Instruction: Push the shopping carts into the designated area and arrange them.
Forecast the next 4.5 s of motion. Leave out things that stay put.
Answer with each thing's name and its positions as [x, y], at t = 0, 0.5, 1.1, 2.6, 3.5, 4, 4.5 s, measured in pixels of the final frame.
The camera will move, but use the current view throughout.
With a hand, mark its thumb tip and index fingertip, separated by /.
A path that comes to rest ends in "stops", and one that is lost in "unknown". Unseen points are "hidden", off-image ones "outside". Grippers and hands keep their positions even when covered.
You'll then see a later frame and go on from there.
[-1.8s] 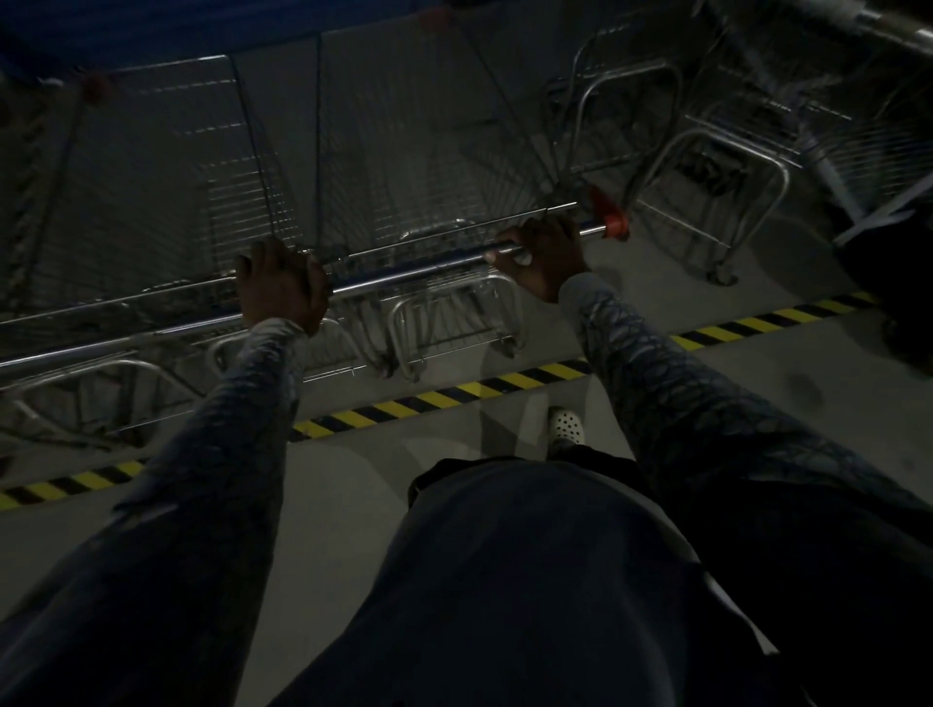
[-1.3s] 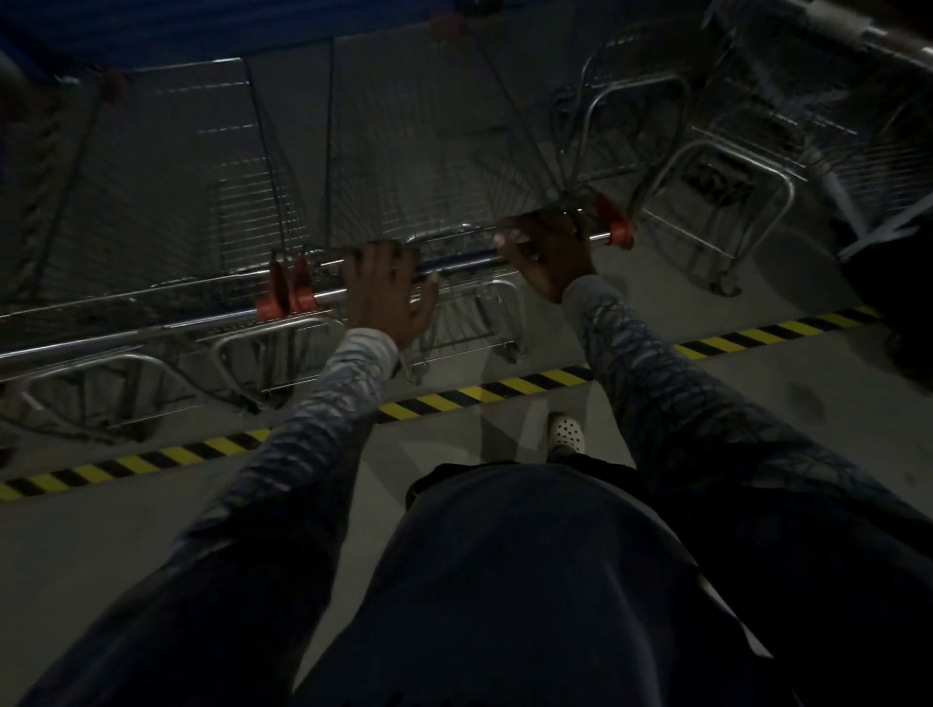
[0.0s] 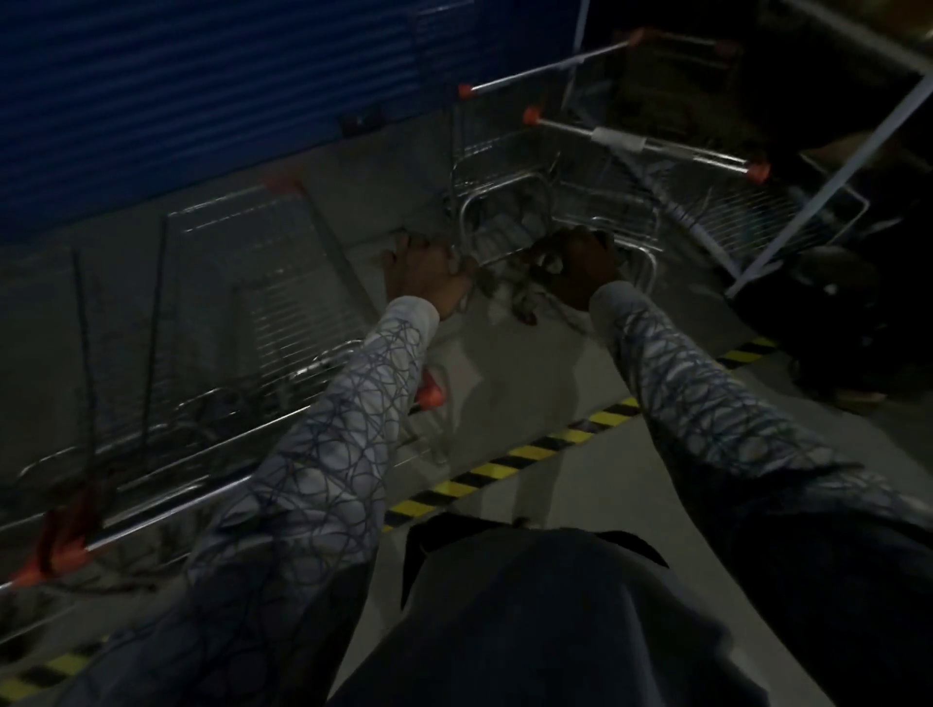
wire shopping cart with plain chrome handle: [507, 120] [507, 120] [507, 120] [468, 86] [446, 72] [433, 66] [414, 52]
left hand: [469, 262]/[449, 260] [514, 185]/[492, 194] [545, 76]/[527, 89] [453, 48]/[442, 73] [428, 35]/[419, 59] [417, 36]/[414, 48] [386, 1]/[375, 24]
right hand: [532, 269]/[534, 259] [553, 191]/[550, 186] [564, 82]/[565, 97] [499, 32]/[500, 56] [479, 25]/[478, 29] [468, 22]/[468, 27] [431, 7]/[431, 11]

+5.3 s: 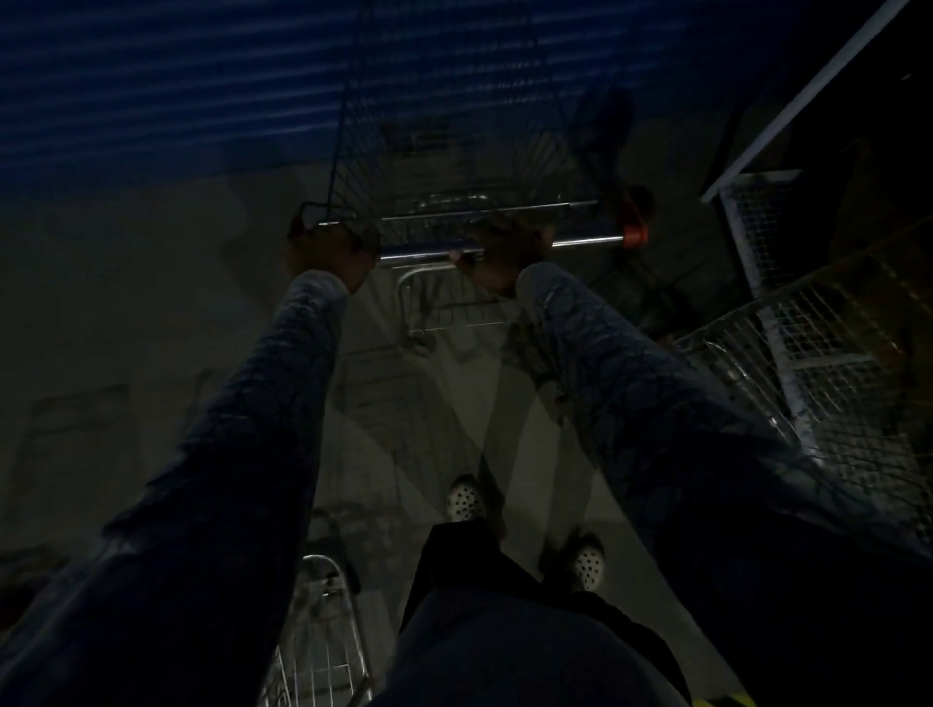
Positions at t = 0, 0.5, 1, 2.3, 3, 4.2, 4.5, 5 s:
wire shopping cart with plain chrome handle: [455, 153] [439, 233] [442, 378] outside outside outside outside outside
left hand: [370, 236]/[345, 258] [341, 324]/[329, 334] [346, 479]/[329, 477] outside outside outside outside outside
right hand: [453, 255]/[465, 229] [429, 350]/[449, 311] [457, 510]/[480, 449] outside outside outside outside outside

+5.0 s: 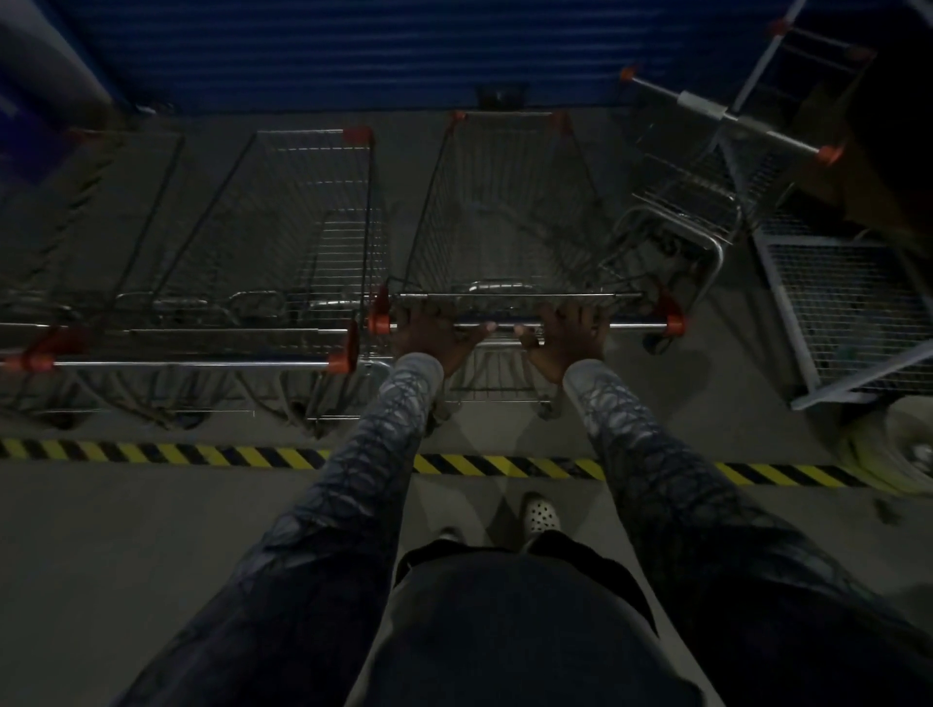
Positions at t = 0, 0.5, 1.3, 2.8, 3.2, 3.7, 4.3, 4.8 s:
wire shopping cart with plain chrome handle: [513, 241] [511, 247] [508, 249] [499, 267] stops
left hand: [492, 327]/[450, 309] [493, 339]/[449, 321] [491, 340]/[450, 323] [432, 331]/[409, 348] [406, 341]/[393, 340] [407, 341]/[393, 348] stops
right hand: [520, 329]/[545, 313] [522, 339]/[549, 326] [522, 343]/[548, 331] [516, 370]/[536, 361] stops

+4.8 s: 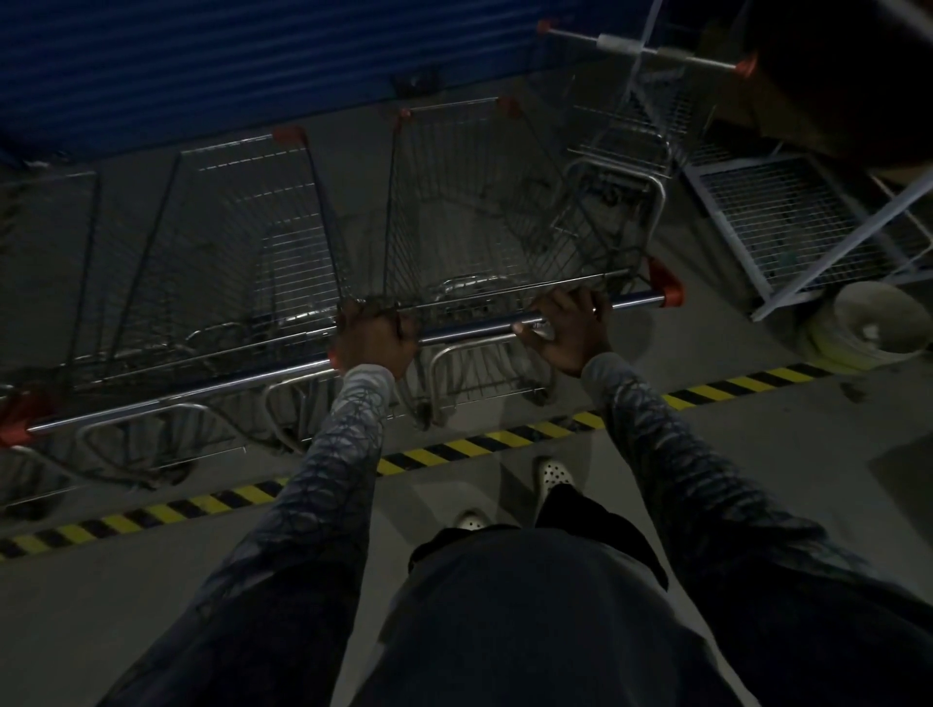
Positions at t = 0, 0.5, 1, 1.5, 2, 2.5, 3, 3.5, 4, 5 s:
wire shopping cart with plain chrome handle: [478, 230] [477, 228] [479, 225] [478, 224] [477, 222] [477, 222] [458, 209] stops
left hand: [405, 322]/[390, 334] [410, 324]/[394, 337] [425, 323]/[408, 333] [484, 327]/[466, 327] [485, 329]/[460, 326] [485, 328]/[458, 327] [491, 322]/[468, 319] [497, 313]/[473, 317] [558, 274]/[530, 271] [720, 115]/[685, 125]
right hand: [520, 324]/[533, 315] [526, 324]/[542, 315] [530, 320]/[548, 312] [529, 321]/[549, 311] [527, 320]/[549, 311] [525, 318]/[548, 310] [528, 311]/[535, 301] [541, 295]/[548, 293] [627, 257]/[627, 260] [811, 126]/[811, 147]

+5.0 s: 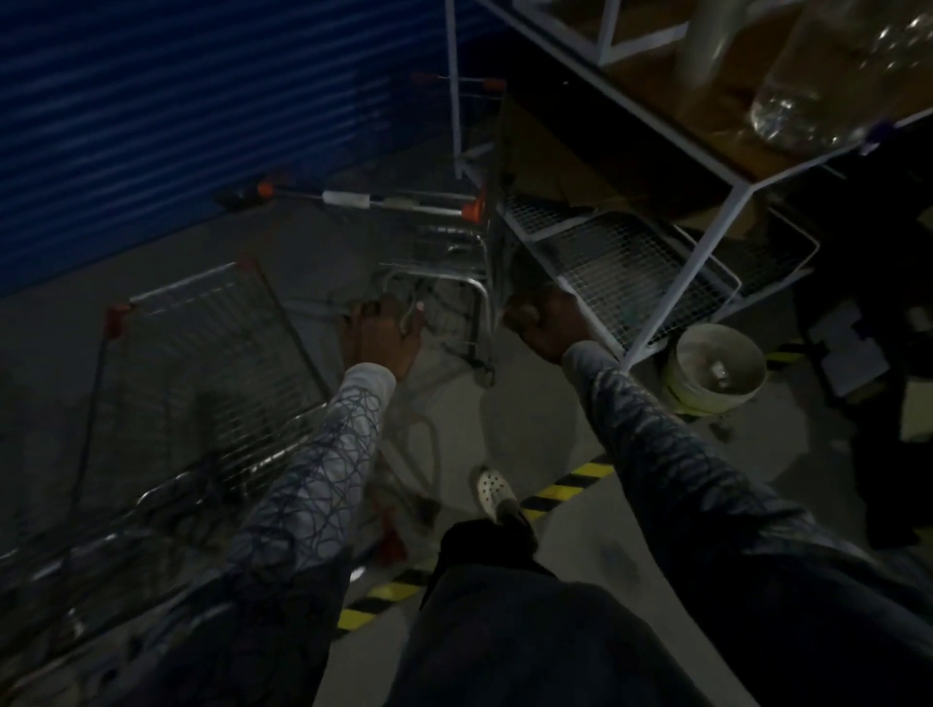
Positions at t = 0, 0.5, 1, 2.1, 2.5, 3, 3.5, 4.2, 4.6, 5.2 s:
wire shopping cart with white label on handle: [423, 197] [421, 192] [421, 192] [377, 151] [352, 141] [330, 114] [322, 112] [354, 161] [366, 197] [408, 257]
left hand: [415, 309]/[392, 315] [433, 205]/[412, 216] [428, 187]/[401, 188] [388, 157]/[371, 158] [344, 145]/[318, 141] [324, 110]/[297, 106] [323, 109]/[301, 110] [363, 172]/[336, 171] [391, 228]/[366, 229] [451, 340]/[417, 338]
right hand: [508, 312]/[518, 330] [441, 215]/[447, 198] [473, 212]/[471, 195] [412, 110]/[427, 132] [369, 100]/[377, 108] [341, 66]/[354, 78] [343, 66]/[356, 77] [394, 125]/[412, 139] [430, 175]/[452, 189] [504, 276]/[524, 291]

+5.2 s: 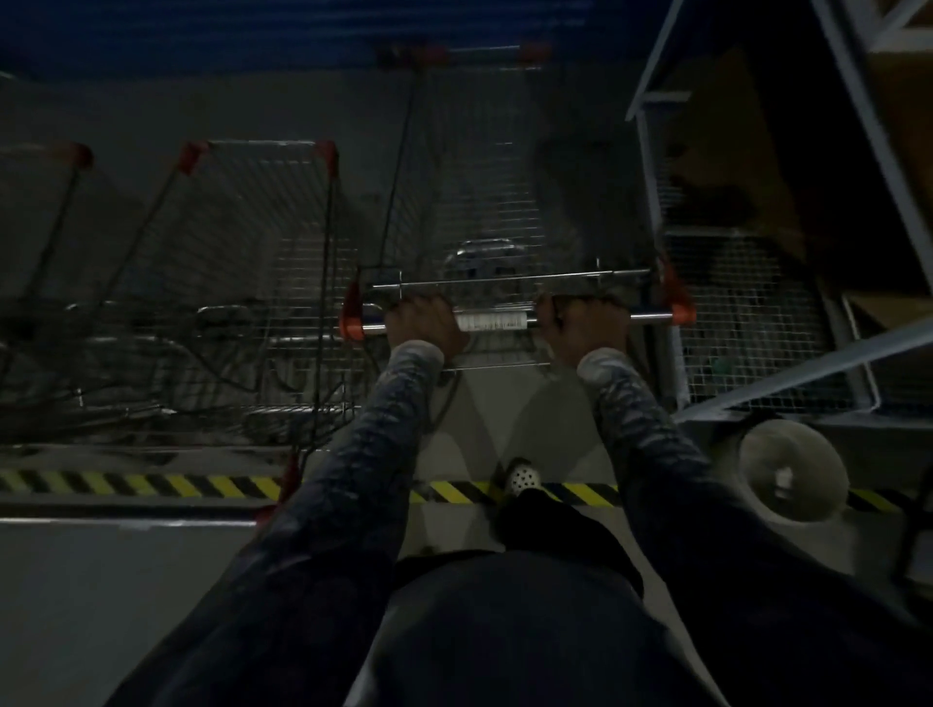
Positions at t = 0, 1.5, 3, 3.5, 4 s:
wire shopping cart with white label on handle: [496, 204] [457, 352] [458, 385] stops
left hand: [461, 334]/[429, 314] [400, 498]/[397, 453] [352, 539]/[340, 509] [405, 551]/[406, 499] [372, 524]/[362, 464]
right hand: [548, 297]/[567, 321] [558, 465]/[569, 487] [558, 494]/[568, 515] [557, 492]/[572, 511] [560, 491]/[571, 506]

